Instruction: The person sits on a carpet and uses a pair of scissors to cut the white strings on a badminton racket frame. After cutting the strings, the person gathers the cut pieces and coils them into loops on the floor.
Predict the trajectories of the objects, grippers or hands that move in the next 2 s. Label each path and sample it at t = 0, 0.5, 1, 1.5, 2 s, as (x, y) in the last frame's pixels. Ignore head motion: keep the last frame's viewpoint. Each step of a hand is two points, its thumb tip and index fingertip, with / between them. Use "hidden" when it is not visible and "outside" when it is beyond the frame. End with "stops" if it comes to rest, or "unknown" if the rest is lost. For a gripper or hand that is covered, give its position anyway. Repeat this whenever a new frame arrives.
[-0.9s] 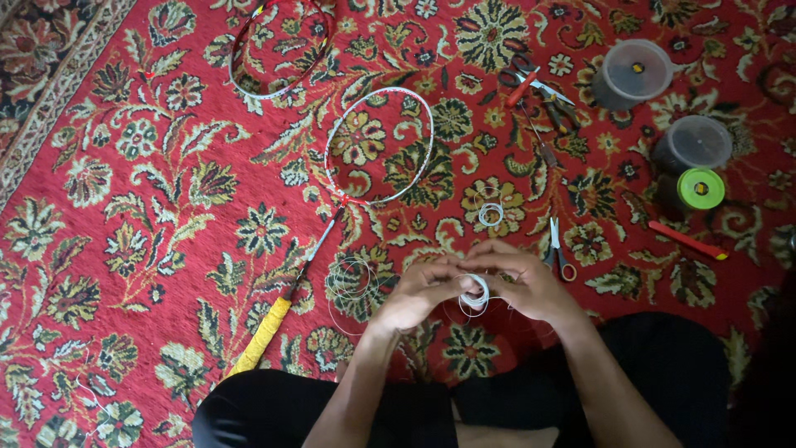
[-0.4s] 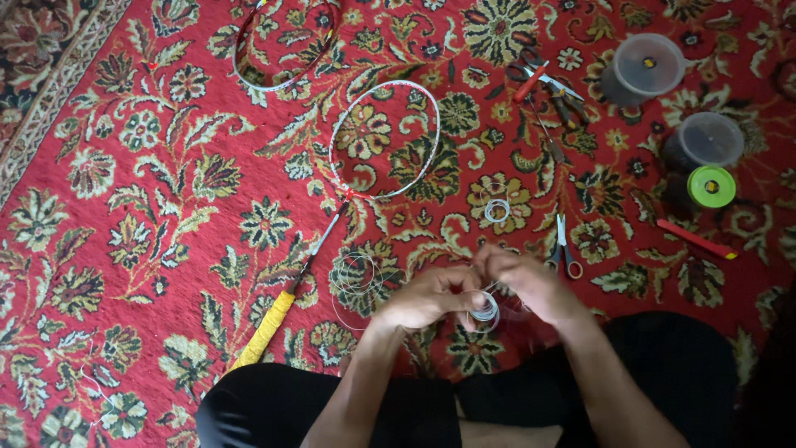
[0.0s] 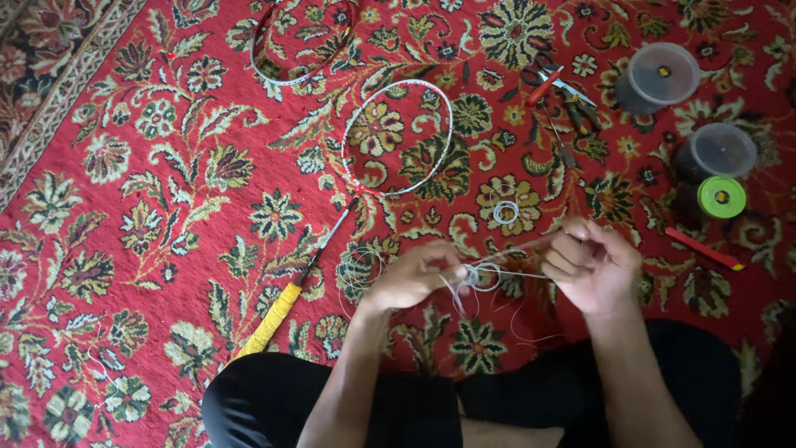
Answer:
bundle of white racket string: (464, 277) (428, 270) (386, 215) (222, 252) (459, 250)
left hand: (463, 273)/(461, 276) (435, 282)/(441, 278) (382, 211)/(394, 194) (225, 238)/(216, 234) (457, 253)/(484, 237)
right hand: (594, 228)/(588, 239) (605, 247)/(592, 251) (594, 241)/(583, 236) (769, 218)/(764, 220) (513, 321)/(485, 243)

